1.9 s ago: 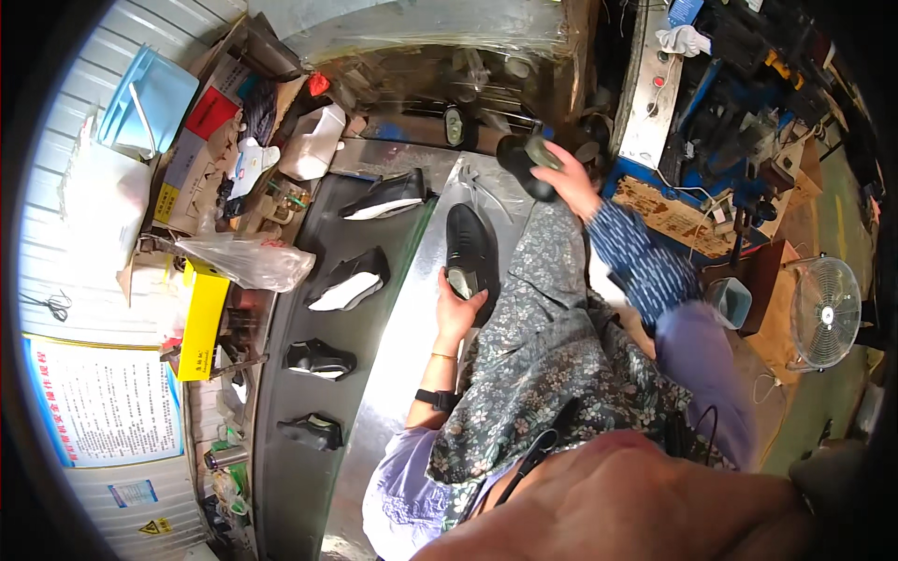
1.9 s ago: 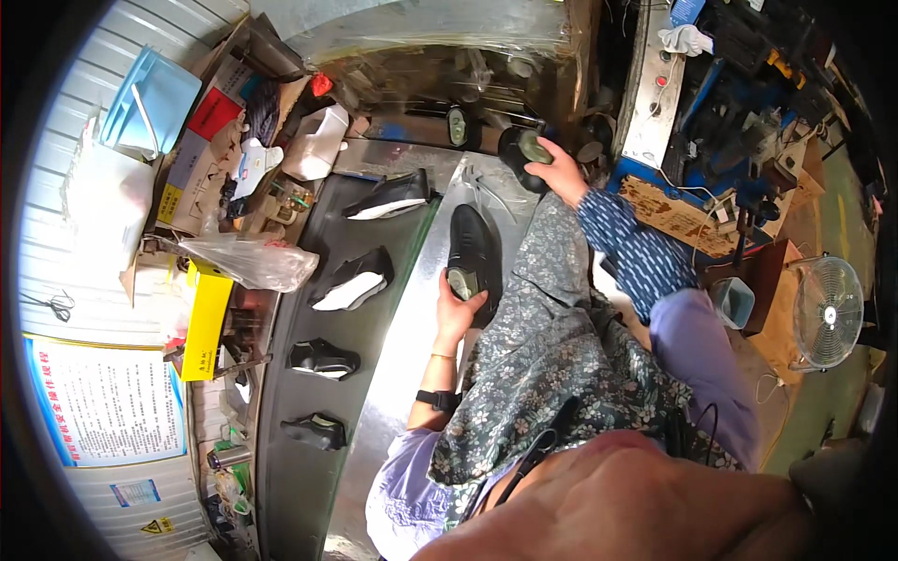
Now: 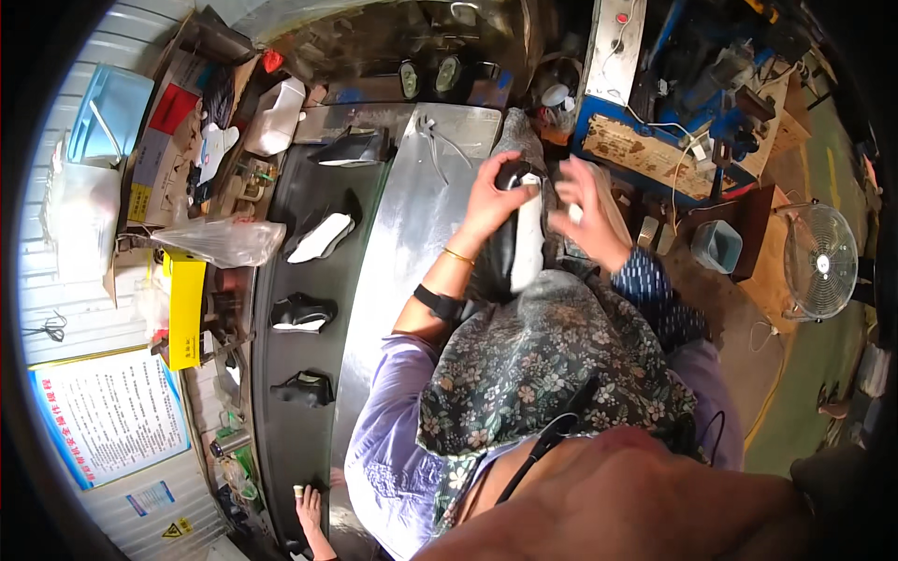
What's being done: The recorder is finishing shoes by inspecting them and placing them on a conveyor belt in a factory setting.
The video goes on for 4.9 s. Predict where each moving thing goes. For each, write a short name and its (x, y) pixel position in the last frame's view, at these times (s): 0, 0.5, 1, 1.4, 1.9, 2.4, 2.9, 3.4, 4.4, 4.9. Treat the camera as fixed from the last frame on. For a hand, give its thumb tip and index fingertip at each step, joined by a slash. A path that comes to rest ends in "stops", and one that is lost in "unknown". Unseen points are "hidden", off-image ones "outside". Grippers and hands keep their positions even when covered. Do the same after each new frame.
black leather shoe on a last: (514, 231) (496, 237) (501, 237) (501, 231) (494, 232) (602, 141) (777, 42) (777, 41) (752, 31) (752, 31)
left hand: (531, 193)/(517, 155) (502, 205)/(483, 163) (493, 199)/(479, 169) (515, 208)/(479, 163) (497, 201)/(468, 166) (498, 212)/(488, 188) (499, 232)/(499, 216) (506, 229)/(505, 214) (363, 168)/(391, 148) (334, 139)/(337, 131)
right hand: (549, 218)/(572, 161) (507, 180)/(508, 171) (508, 184)/(506, 168) (500, 186)/(492, 164) (490, 193)/(491, 165) (625, 173)/(614, 134) (761, 61)/(769, 42) (744, 69)/(759, 46) (639, 194)/(636, 185) (595, 202)/(591, 195)

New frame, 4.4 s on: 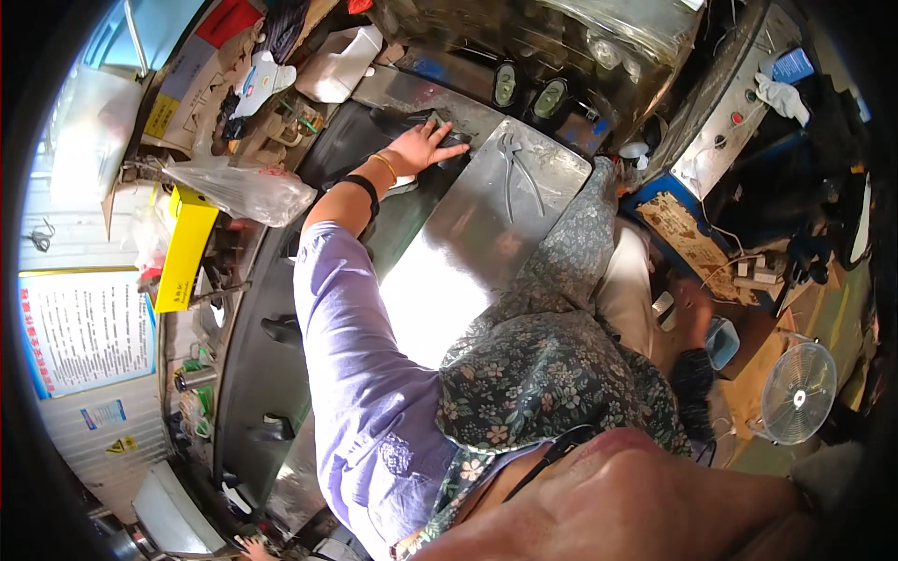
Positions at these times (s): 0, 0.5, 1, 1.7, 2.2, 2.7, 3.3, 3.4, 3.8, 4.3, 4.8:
black leather shoe on a last: (856, 224) (856, 224) (856, 224) (856, 224) (856, 224) (856, 224) (856, 224) (856, 224) (856, 224) (856, 224) (847, 247)
black leather shoe on a last: (429, 137) (428, 115) (580, 292) (583, 294) (591, 308) (586, 282) (590, 298) (585, 299) (561, 286) (569, 292) (509, 235)
left hand: (422, 155)/(462, 145) (404, 118)/(410, 109) (548, 233)/(548, 222) (595, 259)/(590, 213) (597, 277)/(592, 234) (591, 237)/(589, 207) (585, 241)/(578, 214) (582, 235)/(578, 212) (558, 228)/(534, 233) (547, 300)/(529, 279) (497, 297)/(481, 254)
right hand: (687, 287)/(688, 277) (650, 288)/(650, 279) (586, 253)/(608, 214) (609, 228)/(611, 225) (600, 262)/(601, 235) (611, 267)/(604, 263) (589, 269)/(594, 253) (590, 282)/(595, 255) (566, 269)/(589, 255) (576, 280)/(591, 255) (796, 192)/(803, 183)

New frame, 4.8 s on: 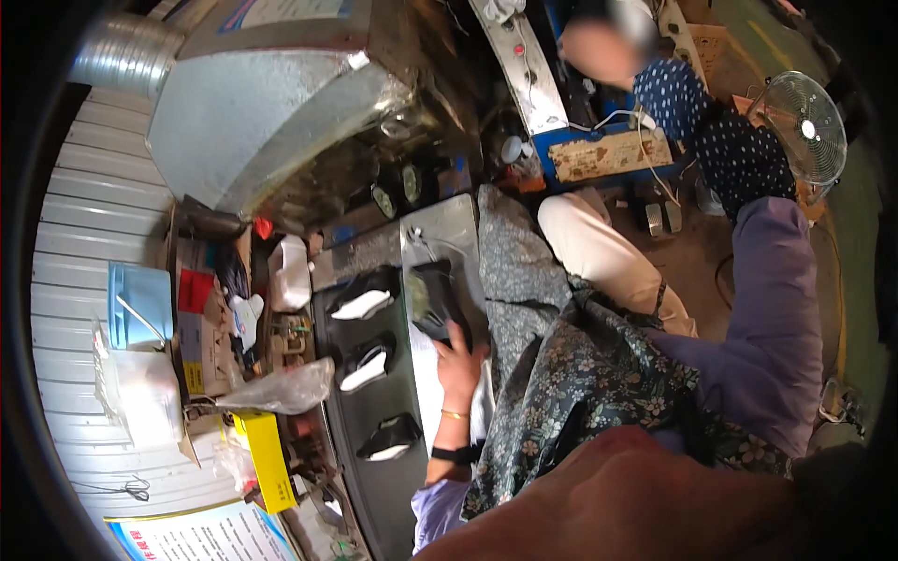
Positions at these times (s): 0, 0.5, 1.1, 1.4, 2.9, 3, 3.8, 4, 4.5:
black leather shoe on a last: (626, 22) (599, 54) (515, 307) (517, 307) (518, 336) (518, 334) (431, 334) (346, 260) (363, 213)
black leather shoe on a last: (436, 304) (445, 320) stops
left hand: (485, 347)/(450, 329) (511, 298)/(513, 284) (482, 265)/(494, 258) (487, 267)/(500, 258) (529, 326)/(496, 290) (530, 325)/(490, 291) (401, 358)/(412, 346) (341, 280)/(334, 270) (366, 228)/(365, 228)
right hand: (564, 60)/(564, 47) (617, 111)/(621, 60) (497, 291)/(483, 262) (505, 293)/(490, 264) (537, 361)/(505, 297) (536, 359)/(508, 302) (557, 265)/(550, 253) (551, 249)/(546, 243) (430, 195)/(435, 171)

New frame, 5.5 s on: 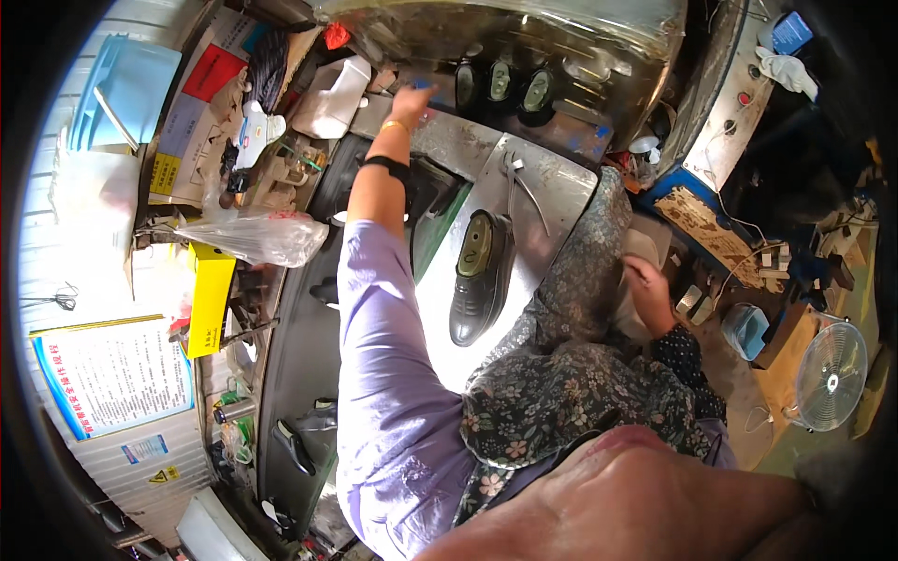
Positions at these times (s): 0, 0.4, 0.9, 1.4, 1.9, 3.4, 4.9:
black leather shoe on a last: (467, 87) (476, 65) (439, 138) (571, 343) (569, 331) (599, 336) (594, 339)
metal pliers: (521, 185) (521, 185) (521, 185) (521, 185) (522, 172) (628, 321) (604, 330)
left hand: (437, 86)/(431, 93) (471, 87)/(446, 82) (410, 129)/(423, 132) (559, 260)/(578, 279) (539, 261)/(557, 265) (600, 256)/(610, 269) (600, 261)/(610, 268)
right hand: (631, 274)/(629, 262) (626, 268)/(625, 251) (614, 255)/(626, 224) (573, 343)/(590, 309) (517, 211)/(526, 191) (629, 355)/(636, 360) (602, 357)/(615, 352)

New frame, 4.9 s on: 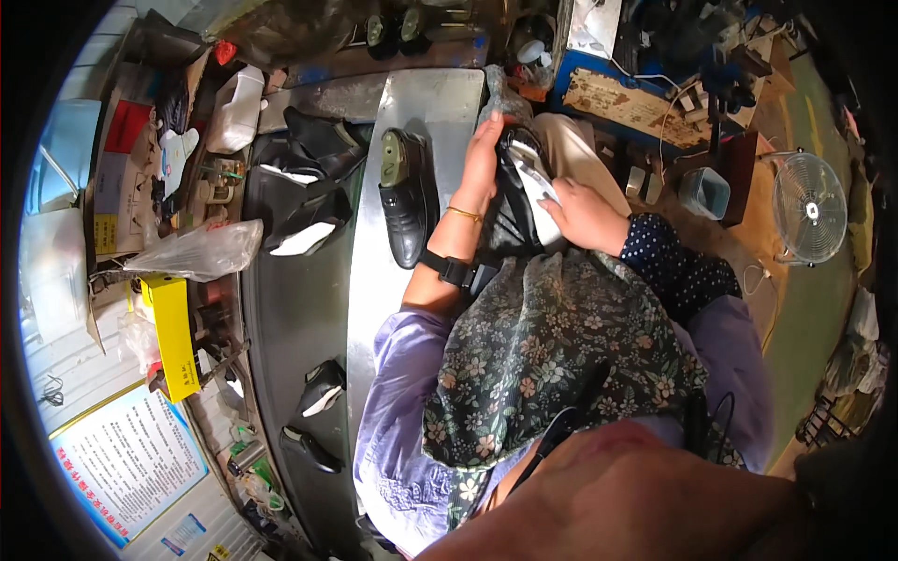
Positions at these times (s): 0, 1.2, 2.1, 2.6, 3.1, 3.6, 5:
black leather shoe on a last: (532, 189) (546, 176) (535, 205) (526, 206) (607, 200) (508, 53) (446, 34)
black leather shoe on a last: (407, 196) (407, 196) (407, 196) (407, 196) (407, 196) (405, 173) outside
metal pliers: (540, 182) (535, 139) (521, 162) (436, 97) (429, 131) stops
left hand: (501, 114)/(516, 121) (536, 162)/(518, 120) (515, 188)/(505, 143) (496, 221)/(483, 156) (536, 227)/(542, 154) (413, 179)/(372, 163) (519, 195)/(514, 176)
right hand: (547, 203)/(561, 196) (548, 151)/(561, 153) (533, 182)/(554, 189) (436, 121)/(451, 112) (624, 159)/(596, 163) (527, 49)/(532, 30) (753, 20)/outside

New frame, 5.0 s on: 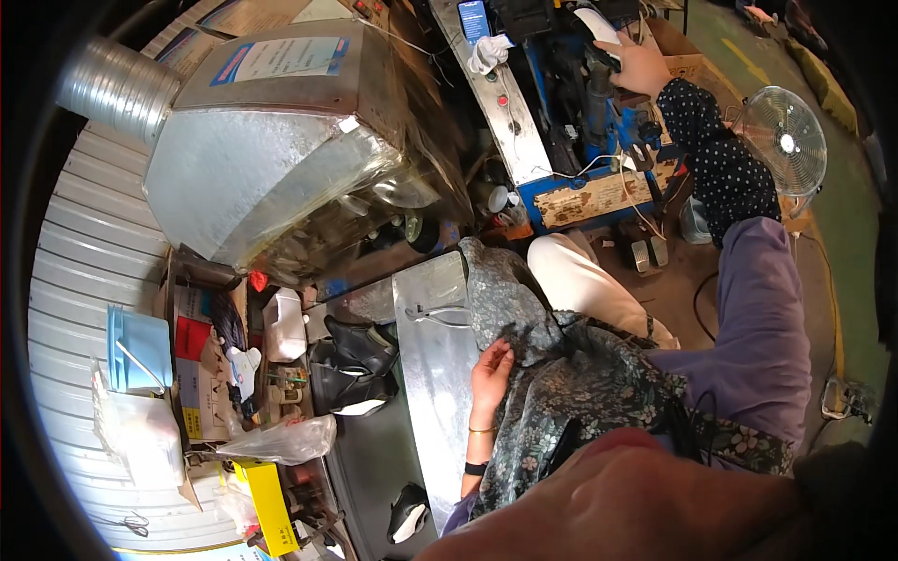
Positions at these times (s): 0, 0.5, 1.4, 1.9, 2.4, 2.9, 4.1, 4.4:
black leather shoe on a last: (362, 345) (362, 345) (347, 331) (481, 340) (506, 353) (491, 343) (505, 346) (493, 356)
left hand: (509, 355)/(502, 341) (439, 369)/(427, 365) (349, 329)/(331, 329) (475, 370)/(457, 348) (484, 336)/(451, 319) (462, 324)/(444, 311) (453, 326)/(458, 311) (460, 331)/(469, 345)
right hand: (613, 74)/(595, 43) (625, 88)/(614, 59) (561, 141)/(547, 132) (452, 292)/(449, 288) (472, 328)/(464, 318) (512, 337)/(507, 326) (510, 340)/(511, 322) (490, 351)/(502, 322)

